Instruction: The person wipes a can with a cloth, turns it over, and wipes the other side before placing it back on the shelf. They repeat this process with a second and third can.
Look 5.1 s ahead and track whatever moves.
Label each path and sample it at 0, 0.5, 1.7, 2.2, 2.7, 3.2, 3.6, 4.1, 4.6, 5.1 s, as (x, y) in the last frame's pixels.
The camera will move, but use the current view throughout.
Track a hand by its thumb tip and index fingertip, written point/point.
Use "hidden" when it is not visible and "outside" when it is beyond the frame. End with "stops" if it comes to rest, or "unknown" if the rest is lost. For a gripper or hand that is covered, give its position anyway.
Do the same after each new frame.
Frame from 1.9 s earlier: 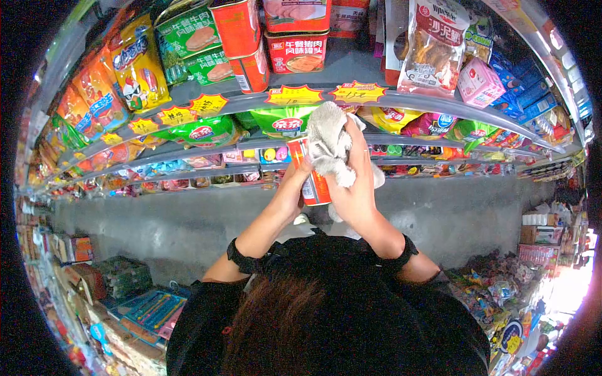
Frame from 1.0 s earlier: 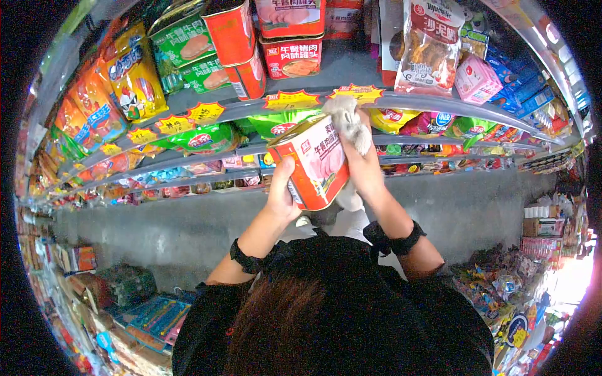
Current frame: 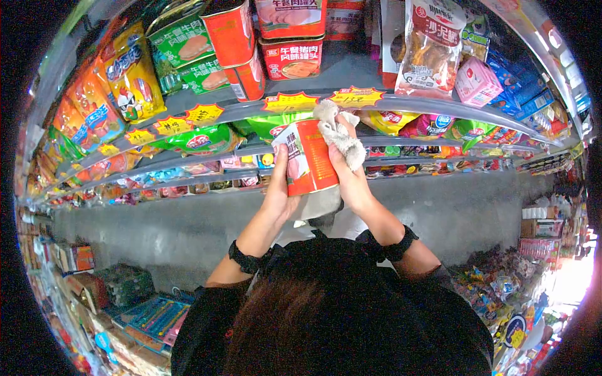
red luncheon meat can: (307, 157) (287, 148) (282, 169) (286, 180) (274, 163) (255, 164) (249, 158) (252, 160) (249, 147) (266, 150)
light grey cloth: (340, 133) (330, 161) (313, 203) (325, 166) (318, 204) (322, 183) (317, 195) (320, 179) (319, 185) (329, 179)
left hand: (276, 145)/(300, 137) (266, 146)/(284, 136) (251, 151)/(287, 147) (265, 164)/(280, 177) (242, 148)/(263, 163) (215, 172)/(237, 164) (227, 169)/(213, 141) (228, 167)/(222, 135) (230, 163)/(217, 137) (271, 166)/(237, 130)
right hand: (327, 146)/(330, 118) (302, 169)/(323, 127) (319, 220)/(299, 193) (328, 190)/(314, 156) (319, 224)/(294, 193) (331, 202)/(304, 177) (319, 208)/(299, 182) (324, 191)/(302, 175) (318, 195)/(300, 166) (324, 177)/(310, 149)

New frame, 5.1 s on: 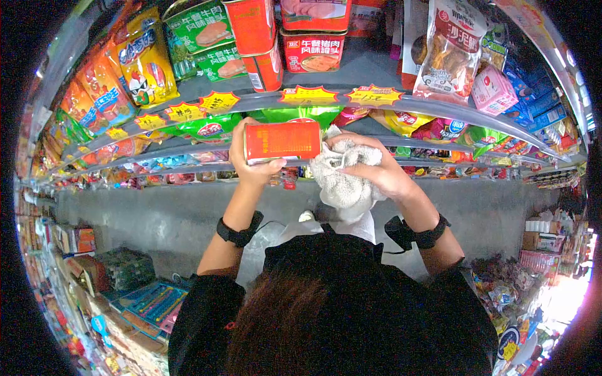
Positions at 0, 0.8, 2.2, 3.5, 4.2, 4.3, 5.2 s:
red luncheon meat can: (282, 143) (284, 157) (429, 148) (390, 43) (379, 40) (377, 40) (375, 51)
light grey cloth: (344, 177) (342, 164) (405, 194) (458, 162) (454, 170) (453, 170) (399, 127)
left hand: (286, 159)/(253, 121) (264, 141)/(265, 132) (421, 171)/(433, 107) (406, 64)/(380, 36) (395, 58)/(366, 38) (393, 58)/(365, 34) (400, 153)/(386, 116)
right hand: (340, 174)/(327, 145) (340, 181)/(329, 146) (416, 178)/(431, 141) (460, 148)/(462, 127) (457, 157)/(459, 135) (455, 158)/(457, 134) (424, 159)/(416, 72)

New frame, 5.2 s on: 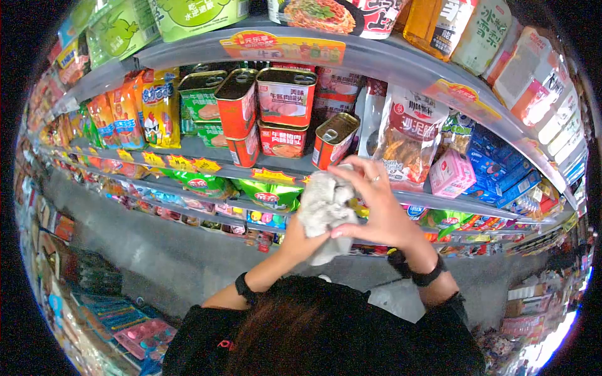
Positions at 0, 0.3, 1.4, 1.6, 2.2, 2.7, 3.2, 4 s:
light grey cloth: (326, 211) (292, 208) (263, 212) (260, 211) (244, 236) (261, 251) (254, 249) (279, 236)
red luncheon meat can: (339, 82) (339, 82) (339, 82) (339, 82) (334, 57) (330, 38) (352, 59) (328, 217)
left hand: (333, 232)/(327, 201) (292, 225)/(284, 202) (269, 230)/(258, 204) (264, 229)/(253, 204) (246, 251)/(238, 232) (262, 261)/(261, 251) (256, 254)/(252, 242) (272, 222)/(278, 210)
right hand: (333, 237)/(336, 170) (338, 109)/(352, 76) (334, 59)/(342, 41) (333, 53)/(341, 37) (334, 45)/(348, 35) (333, 45)/(345, 43) (349, 77)/(363, 57) (304, 249)/(346, 197)

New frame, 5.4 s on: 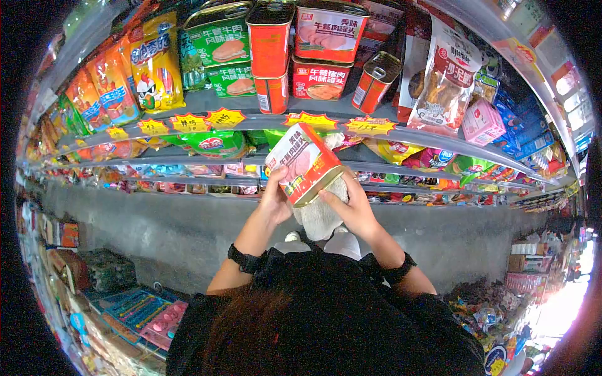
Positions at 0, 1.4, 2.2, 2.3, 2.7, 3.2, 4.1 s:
light grey cloth: (323, 211) (304, 181) (311, 182) (314, 176) (340, 173) (336, 181) (343, 176)
red luncheon meat can: (305, 164) hidden hidden hidden (302, 189) (304, 186) (297, 175)
left hand: (284, 167)/(303, 158) (314, 202)/(306, 169) (312, 200)/(310, 174) (313, 198)/(309, 170) (308, 190)/(305, 161) (308, 190)/(307, 159) (295, 184)/(300, 159)
right hand: (321, 196)/(326, 169) (319, 217)/(299, 175) (326, 226)/(316, 197) (325, 222)/(315, 189) (350, 193)/(338, 164) (341, 191)/(336, 157) (348, 198)/(336, 174)

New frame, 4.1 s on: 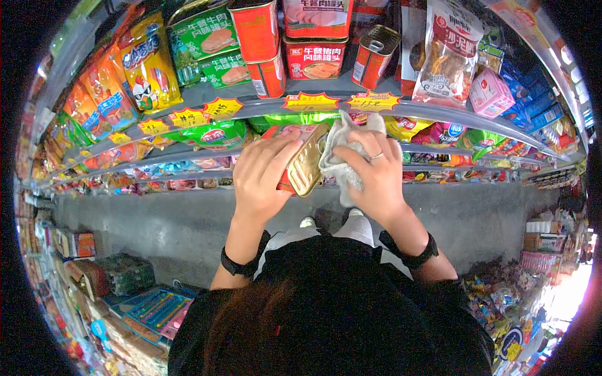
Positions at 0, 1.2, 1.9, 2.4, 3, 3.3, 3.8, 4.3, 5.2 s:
light grey cloth: (347, 155) (328, 172) (351, 163) (346, 186) (398, 144) (407, 171) (416, 140) (403, 172) (410, 137)
red luncheon meat can: (299, 158) (302, 169) (311, 175) (309, 156) (361, 155) (366, 151) (375, 144) (363, 139) (374, 128)
left hand: (297, 167)/(298, 140) (307, 173)/(308, 139) (321, 190)/(309, 154) (314, 173)/(298, 139) (359, 137)/(347, 128) (353, 135)/(352, 129) (376, 131)/(370, 120) (345, 128)/(349, 120) (341, 123)/(357, 111)
right hand: (355, 178)/(339, 153) (336, 193)/(316, 165) (361, 185)/(344, 155) (361, 186)/(349, 156) (387, 158)/(396, 127) (401, 177)/(404, 155) (402, 162)/(410, 128) (406, 148)/(412, 119) (403, 131)/(410, 109)

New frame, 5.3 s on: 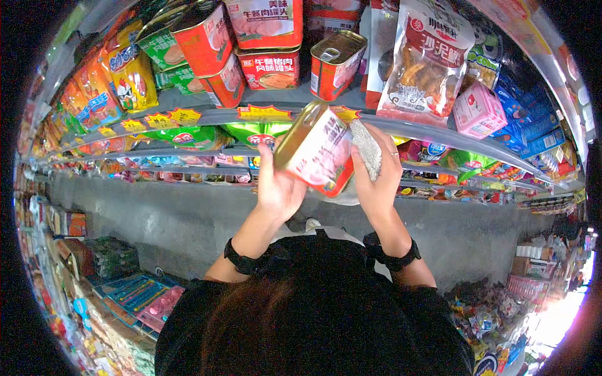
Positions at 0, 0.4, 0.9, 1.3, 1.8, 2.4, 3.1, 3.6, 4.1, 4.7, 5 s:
light grey cloth: (364, 155) (359, 160) (346, 179) (344, 175) (344, 177) (348, 172) (334, 192) (345, 172) (337, 183) (341, 168) (368, 177)
red luncheon meat can: (317, 149) (322, 157) (316, 158) (311, 159) (297, 146) (304, 166) (303, 164) (297, 175) (292, 172) (300, 185) (314, 175)
left hand: (259, 145)/(301, 130) (296, 145)/(327, 136) (307, 153)/(326, 142) (297, 155)/(316, 139) (262, 144)/(293, 126) (272, 146)/(296, 139) (272, 146)/(302, 140) (272, 154)/(291, 137) (267, 156)/(277, 136) (319, 193)/(307, 148) (307, 191)/(281, 140)
right hand: (352, 149)/(362, 126) (351, 161)/(357, 135) (341, 157)/(352, 126) (337, 144)/(343, 121) (346, 160)/(351, 139) (337, 183)/(343, 154) (319, 222)/(311, 194) (330, 190)/(336, 161) (323, 202)/(326, 172) (325, 195)/(328, 161) (385, 139)/(376, 133)

